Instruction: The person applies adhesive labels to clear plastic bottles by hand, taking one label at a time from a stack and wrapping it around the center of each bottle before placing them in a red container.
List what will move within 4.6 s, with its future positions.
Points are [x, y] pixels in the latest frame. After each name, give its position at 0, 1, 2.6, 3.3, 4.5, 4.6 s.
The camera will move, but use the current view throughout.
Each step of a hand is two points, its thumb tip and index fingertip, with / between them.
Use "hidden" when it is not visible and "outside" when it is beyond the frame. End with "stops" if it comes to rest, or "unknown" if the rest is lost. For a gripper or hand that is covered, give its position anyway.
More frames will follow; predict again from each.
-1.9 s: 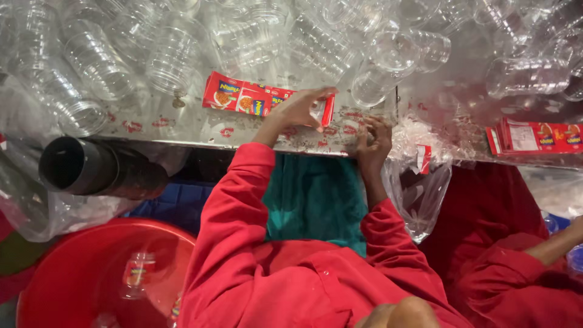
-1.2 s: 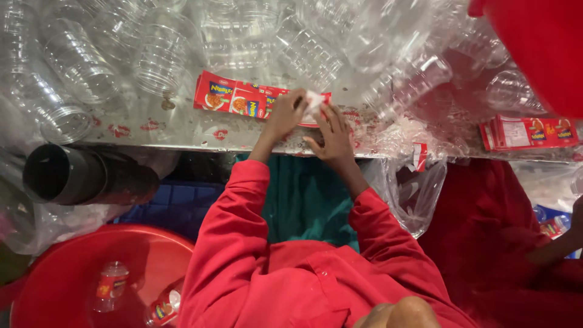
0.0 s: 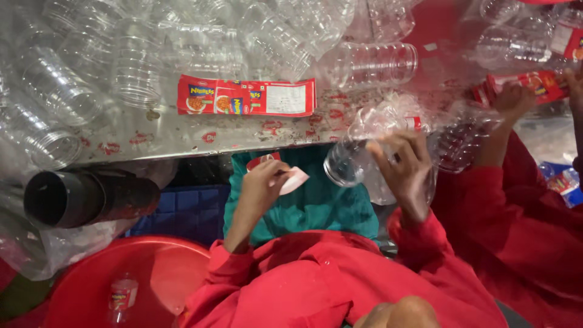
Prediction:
clear plastic bottle: [363, 160] [373, 58] [346, 77] [346, 77] [346, 77] [343, 85]
red printed label: [281, 173] [290, 182] [243, 170] [317, 180] [364, 168] [401, 179]
left hand: [290, 172]/[285, 167] [312, 186]/[306, 183] [206, 165]/[192, 156] [324, 186]/[325, 182] [365, 105]/[374, 87] [365, 88]/[360, 65]
right hand: [371, 146]/[384, 143] [348, 64]/[369, 41] [304, 205]/[300, 196] [332, 187]/[333, 180] [376, 169]/[377, 162] [416, 176]/[414, 176]

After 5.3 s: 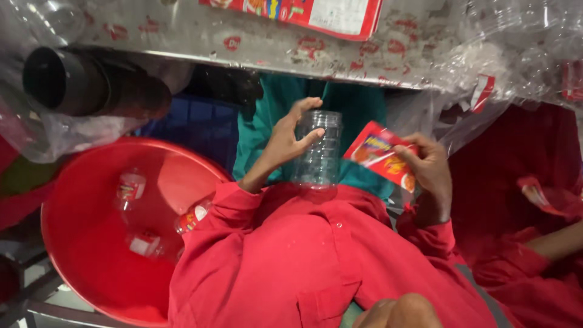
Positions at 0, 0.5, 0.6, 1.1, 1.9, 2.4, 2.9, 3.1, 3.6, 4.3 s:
clear plastic bottle: [319, 150] [317, 160] [320, 161] [351, 121] [276, 139] [68, 261] stops
red printed label: [383, 157] [339, 164] [341, 166] [336, 122] [279, 135] [87, 249] stops
red printed label: hidden hidden hidden hidden hidden [289, 3] [289, 3] outside [462, 196] [337, 114]
left hand: [322, 133]/[315, 104] [316, 159]/[306, 154] [317, 158]/[307, 153] [319, 124]/[318, 118] [283, 127]/[273, 125] [332, 85]/[340, 50] [352, 41]/[367, 21] [352, 15]/[354, 10] [396, 164]/[399, 160] [341, 110]/[346, 104]
right hand: [399, 146]/[398, 144] [358, 156]/[361, 153] [358, 155]/[362, 151] [343, 141]/[387, 106] [361, 127]/[379, 117] [365, 129]/[368, 123] [371, 119]/[373, 113] [359, 72]/[364, 61] [372, 55]/[370, 45] [348, 115]/[348, 104]

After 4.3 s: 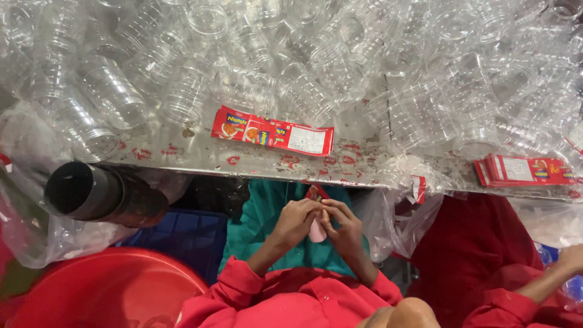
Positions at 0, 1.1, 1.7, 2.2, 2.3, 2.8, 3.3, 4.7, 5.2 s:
red printed label: [317, 214] [328, 225] [338, 226] [331, 212] [340, 222] [383, 227] [356, 267] [328, 213] [199, 314]
clear plastic bottle: hidden hidden hidden hidden [345, 79] [331, 79] [312, 249] [329, 211] [200, 312]
left hand: [320, 211]/[323, 206] [331, 225]/[331, 217] [333, 222]/[339, 217] [323, 207]/[331, 206] [339, 207]/[347, 211] [317, 110]/[316, 106] [310, 239]/[301, 232] [312, 220]/[309, 220] [226, 245]/[216, 239]
right hand: [325, 215]/[324, 206] [340, 228]/[342, 219] [362, 216]/[361, 217] [409, 212]/[413, 202] [390, 217]/[395, 197] [395, 217]/[395, 216] [359, 252]/[358, 249] [330, 227]/[333, 221] [348, 216]/[355, 204]

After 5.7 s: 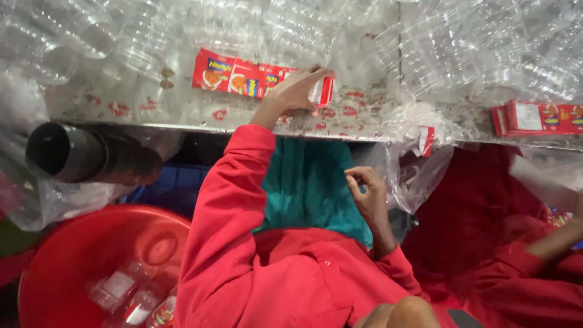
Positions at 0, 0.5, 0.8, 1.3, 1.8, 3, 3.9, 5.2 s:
red printed label: [161, 258] [117, 252] stops
clear plastic bottle: [159, 256] [120, 251] stops
red printed label: [262, 78] [268, 78] [271, 79] [384, 201] [315, 166] [229, 150] [320, 185] [369, 165]
left hand: [315, 113]/[332, 72] [311, 107]/[325, 73] [305, 83]/[304, 79] [371, 178]/[381, 170] [314, 161]/[317, 159] [195, 140]/[168, 123] [325, 171]/[329, 166] [294, 22]/outside
right hand: [348, 176]/[348, 171] [332, 102]/[337, 93] [322, 108]/[324, 100] [332, 99]/[328, 97] [319, 161]/[321, 147] [298, 189]/[298, 184] [334, 169]/[333, 164] [389, 160]/[390, 158]

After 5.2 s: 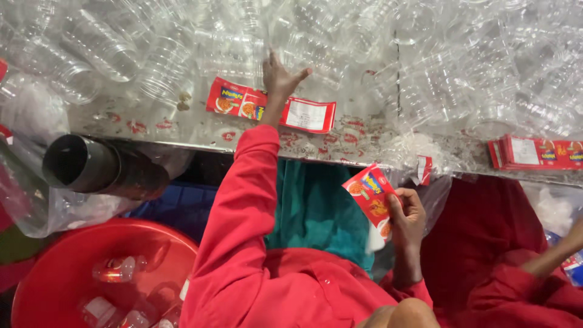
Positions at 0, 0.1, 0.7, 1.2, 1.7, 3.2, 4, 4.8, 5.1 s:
red printed label: [373, 200] [375, 205] [338, 242] [331, 234] [320, 208] hidden [167, 265] stops
clear plastic bottle: [314, 60] [326, 60] [312, 228] [315, 231] [322, 222] hidden [166, 265] stops
red printed label: hidden hidden hidden hidden [280, 118] [280, 118] [276, 116] [332, 202] [322, 217]
left hand: [306, 69]/[269, 47] [313, 72]/[294, 60] [309, 229]/[300, 223] [305, 233]/[294, 229] [297, 209]/[308, 195] [265, 206]/[261, 182] [310, 112]/[309, 112] [319, 199]/[316, 196] [318, 203]/[321, 197]
right hand: [392, 196]/[393, 195] [395, 201]/[397, 200] [348, 227]/[349, 226] [342, 222]/[345, 217] [342, 209]/[339, 191] [337, 207]/[338, 201] [318, 159]/[322, 145] [326, 202]/[325, 193] [326, 203]/[327, 194]

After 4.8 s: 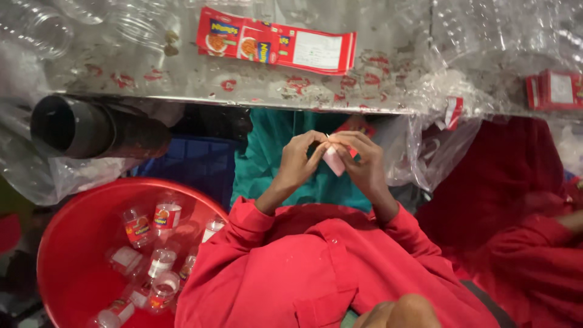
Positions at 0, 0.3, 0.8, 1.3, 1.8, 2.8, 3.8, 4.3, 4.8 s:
red printed label: [342, 148] [330, 164] [334, 140] [289, 136] [347, 163] [361, 140] [342, 132] [404, 151] [335, 190]
clear plastic bottle: hidden hidden hidden hidden hidden hidden [305, 10] [309, 117] [318, 179]
left hand: [327, 143]/[323, 140] [326, 148]/[329, 141] [317, 139]/[321, 136] [254, 120]/[233, 102] [345, 153]/[344, 149] [348, 151]/[351, 146] [322, 57]/[338, 53] [297, 102]/[292, 90] [306, 187]/[296, 181]
right hand: [335, 146]/[334, 137] [335, 148]/[336, 137] [407, 116]/[409, 114] [331, 161]/[329, 151] [352, 150]/[354, 144] [380, 142]/[379, 144] [361, 131]/[358, 122] [422, 149]/[420, 151] [346, 182]/[346, 178]

